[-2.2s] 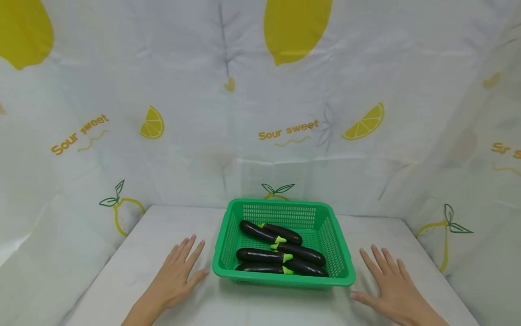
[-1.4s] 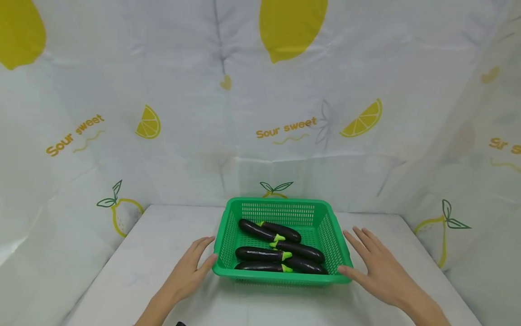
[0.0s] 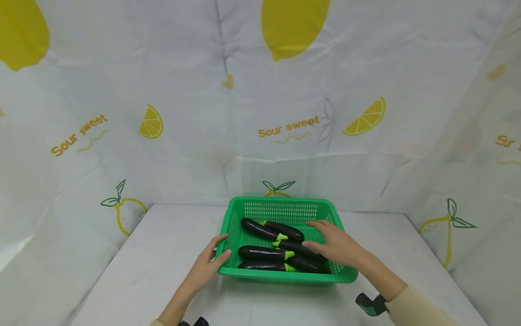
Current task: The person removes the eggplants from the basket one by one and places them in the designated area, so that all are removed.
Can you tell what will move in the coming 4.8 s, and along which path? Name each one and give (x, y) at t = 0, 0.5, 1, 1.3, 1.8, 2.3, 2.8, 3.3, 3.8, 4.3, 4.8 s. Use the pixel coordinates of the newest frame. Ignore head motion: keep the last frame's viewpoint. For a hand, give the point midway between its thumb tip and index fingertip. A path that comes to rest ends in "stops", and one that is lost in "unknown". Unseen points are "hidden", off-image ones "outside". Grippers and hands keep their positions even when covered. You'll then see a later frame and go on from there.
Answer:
dark purple eggplant: (298, 248) (298, 248) (298, 248) (296, 246) (293, 247) (297, 238) (309, 231) (325, 227) (346, 222) (363, 217) (374, 220)
right hand: (311, 234) (307, 238) (302, 243) (300, 247) (301, 251) (306, 242) (319, 232) (336, 229) (358, 225) (376, 219) (386, 220)

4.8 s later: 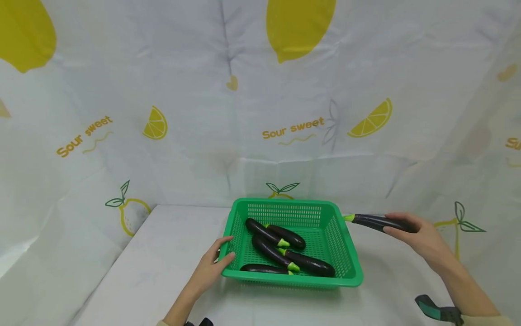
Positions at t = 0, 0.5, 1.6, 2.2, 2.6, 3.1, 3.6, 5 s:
dark purple eggplant: (381, 224) (383, 234) (374, 253) (375, 259) stops
right hand: (392, 223) (395, 235) (384, 251) (385, 244) (382, 235) (372, 229) (352, 230) (311, 245)

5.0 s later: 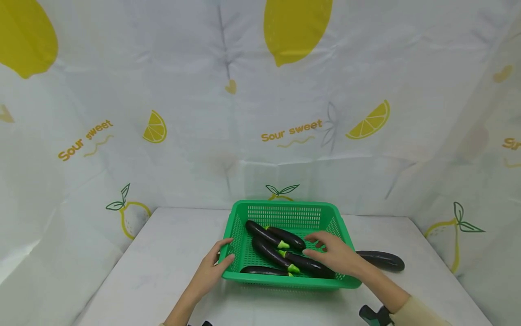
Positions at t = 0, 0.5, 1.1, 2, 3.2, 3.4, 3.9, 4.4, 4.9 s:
dark purple eggplant: (308, 264) (308, 264) (308, 265) (307, 261) (328, 239) (337, 239) (357, 238) (377, 238) (389, 245)
right hand: (310, 246) (305, 251) (304, 259) (305, 258) (337, 239) (345, 238) (368, 237) (388, 238) (403, 247)

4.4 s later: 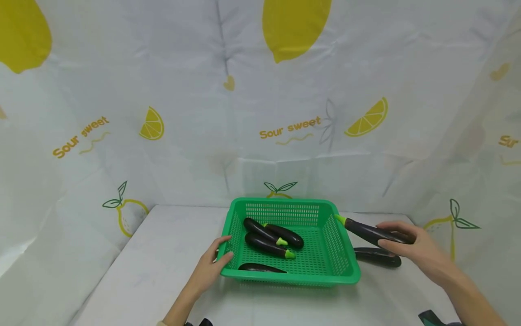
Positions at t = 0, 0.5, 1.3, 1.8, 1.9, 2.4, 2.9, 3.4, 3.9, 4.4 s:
dark purple eggplant: (374, 235) (387, 242) (383, 260) (378, 265) (378, 265) (376, 266) (377, 265) (387, 267) stops
right hand: (386, 235) (400, 244) (394, 259) (386, 266) (386, 267) (385, 270) (387, 266) (382, 252) (362, 234) (341, 221)

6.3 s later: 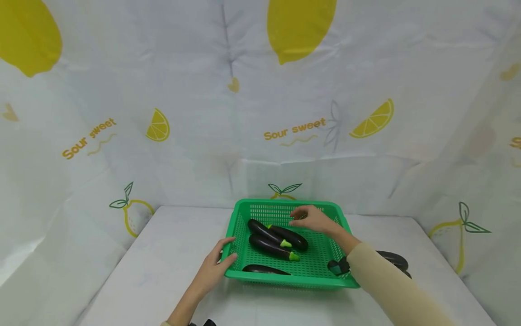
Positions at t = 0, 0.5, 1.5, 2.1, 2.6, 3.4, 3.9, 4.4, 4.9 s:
dark purple eggplant: (289, 236) (288, 236) (291, 219) (302, 206) (314, 201) (348, 207) (368, 211) (383, 214) (388, 223)
right hand: (295, 221) (294, 234) (302, 215) (314, 199) (329, 194) (364, 200) (387, 205) (403, 210) (406, 219)

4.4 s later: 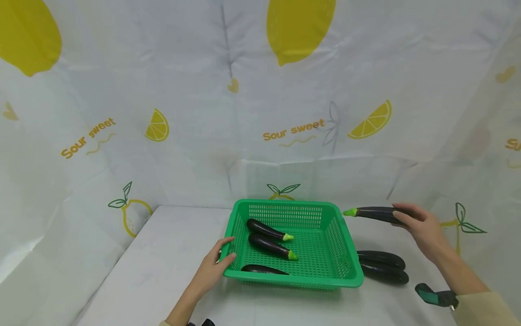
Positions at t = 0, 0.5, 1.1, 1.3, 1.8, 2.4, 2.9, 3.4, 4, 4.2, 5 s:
dark purple eggplant: (381, 214) (385, 223) (381, 240) (380, 242) stops
left hand: (241, 247) (240, 246) (241, 247) (240, 247) (240, 247) (240, 246) (240, 246) (239, 247) (233, 243) (234, 238) (271, 247)
right hand: (401, 210) (403, 220) (398, 232) (396, 235) (393, 240) (397, 231) (382, 229) (364, 241) (353, 252) stops

